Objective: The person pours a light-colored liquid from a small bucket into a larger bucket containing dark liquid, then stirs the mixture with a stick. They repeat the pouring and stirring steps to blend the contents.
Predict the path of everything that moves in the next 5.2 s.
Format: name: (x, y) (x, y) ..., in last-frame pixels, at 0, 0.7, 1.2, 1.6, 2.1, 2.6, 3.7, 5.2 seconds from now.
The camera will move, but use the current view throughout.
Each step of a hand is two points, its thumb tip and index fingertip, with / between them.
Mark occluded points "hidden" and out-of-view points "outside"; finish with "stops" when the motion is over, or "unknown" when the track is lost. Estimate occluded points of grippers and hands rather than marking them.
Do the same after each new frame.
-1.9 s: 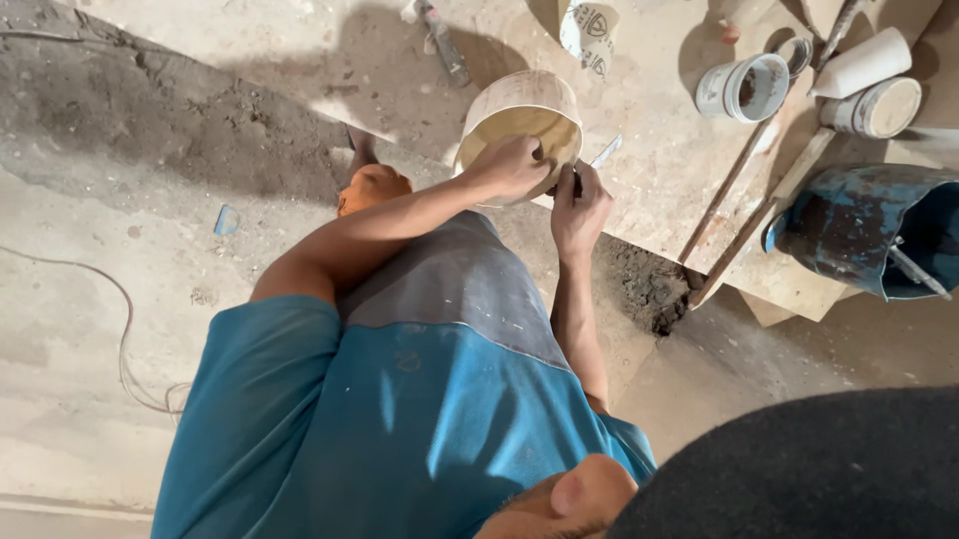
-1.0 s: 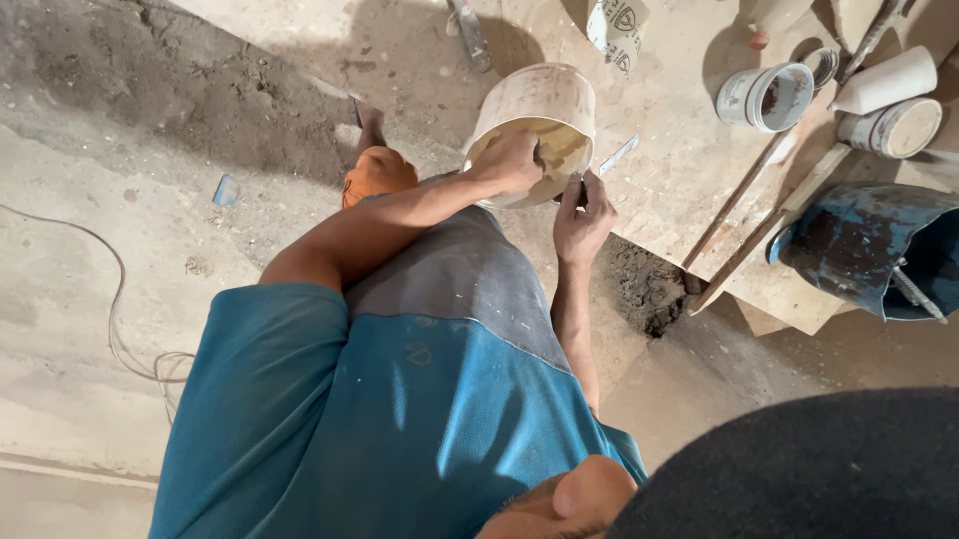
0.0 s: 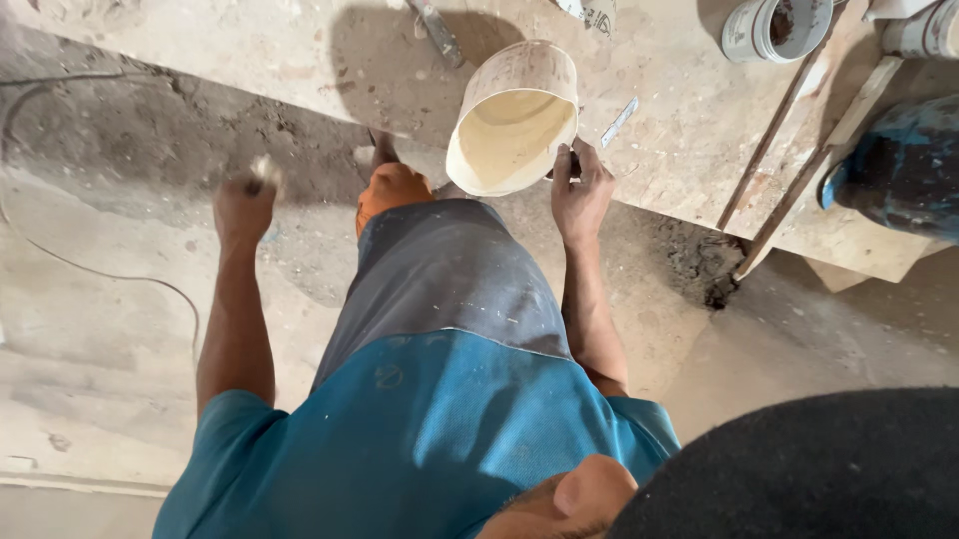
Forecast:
small cream plastic bucket: (514, 120) (522, 120) (518, 116) (505, 123) (489, 133) (482, 106) (503, 91) (523, 64)
thin metal blade: (619, 121) (619, 121) (619, 121) (619, 121) (619, 121) hidden hidden (617, 98)
left hand: (276, 183)/(270, 190) (429, 212)/(426, 207) (441, 205)/(445, 189) (375, 164)/(379, 143) (416, 152)/(405, 107) (411, 134)/(411, 96) (519, 59)/(522, 48) (556, 3)/(553, 9)
right hand: (565, 148)/(569, 139) (569, 148)/(568, 149) (553, 146)/(562, 146) (542, 153)/(549, 146) (528, 171)/(534, 174) (522, 102)/(539, 82) (619, 98)/(632, 74) (630, 110)/(625, 110)

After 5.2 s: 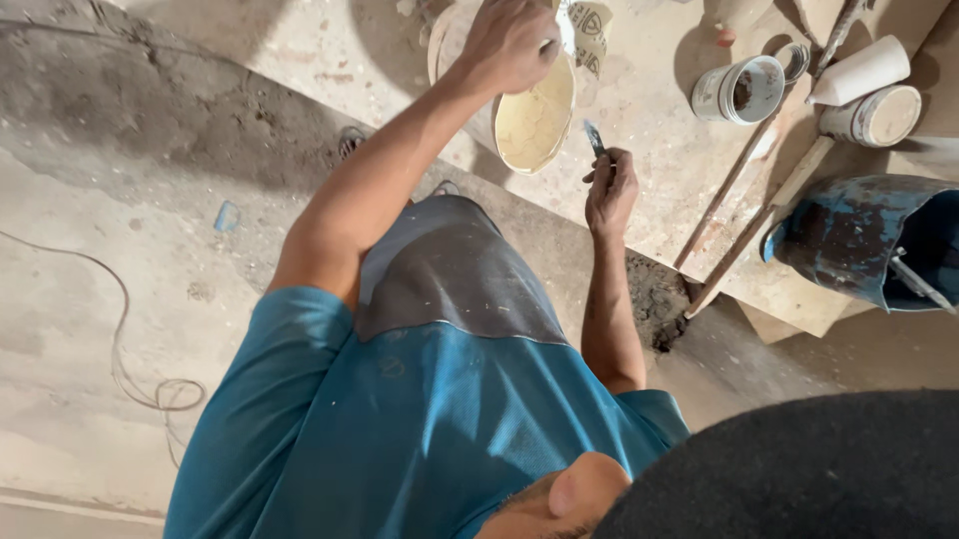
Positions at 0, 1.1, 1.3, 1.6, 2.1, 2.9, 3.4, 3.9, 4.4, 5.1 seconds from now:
small cream plastic bucket: (512, 93) (524, 106) (522, 105) (529, 105) (521, 103) (523, 112) (529, 105) stops
thin metal blade: (595, 141) (592, 118) (592, 114) (598, 127) (622, 178) (595, 124) (606, 134) (567, 156) (605, 146) (579, 157)
left hand: (550, 41)/(547, 47) (594, 77)/(597, 68) (597, 73)/(599, 60) (591, 60)/(592, 55) (581, 55)/(576, 61) (571, 83)/(581, 85) (589, 100)/(584, 98) (610, 93)/(604, 92) (595, 111)/(585, 101) (599, 104)/(588, 106)
right hand: (606, 153)/(601, 153) (603, 133)/(590, 109) (604, 127)/(600, 101) (608, 145)/(599, 133) (630, 204)/(633, 179) (616, 143)/(596, 114) (622, 149)/(603, 119) (583, 157)/(577, 146) (607, 142)/(603, 141) (584, 161)/(579, 147)

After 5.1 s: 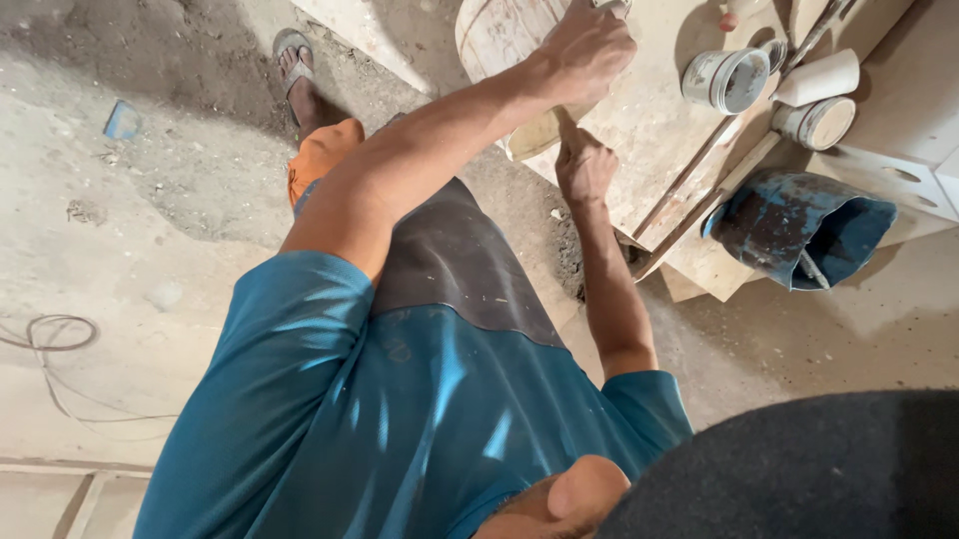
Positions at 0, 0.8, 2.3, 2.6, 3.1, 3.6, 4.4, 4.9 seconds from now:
small cream plastic bucket: (524, 57) (516, 69) (474, 76) (473, 67) (463, 69) stops
thin metal blade: (562, 117) (543, 145) (498, 155) (520, 131) (518, 127) (509, 156) (520, 151) (490, 167)
left hand: (595, 66)/(585, 66) (584, 69)/(585, 66) (562, 81)/(562, 90) (546, 54)/(545, 68) (513, 60)/(515, 78) (538, 89)/(528, 110) (530, 98)/(525, 111) (537, 96)/(534, 96)
right hand: (568, 123)/(565, 107) (552, 153)/(549, 149) (505, 164)/(498, 151) (531, 151)/(531, 126) (532, 148)/(520, 118) (522, 170)/(508, 145) (522, 166)/(515, 148) (500, 183)/(495, 161)

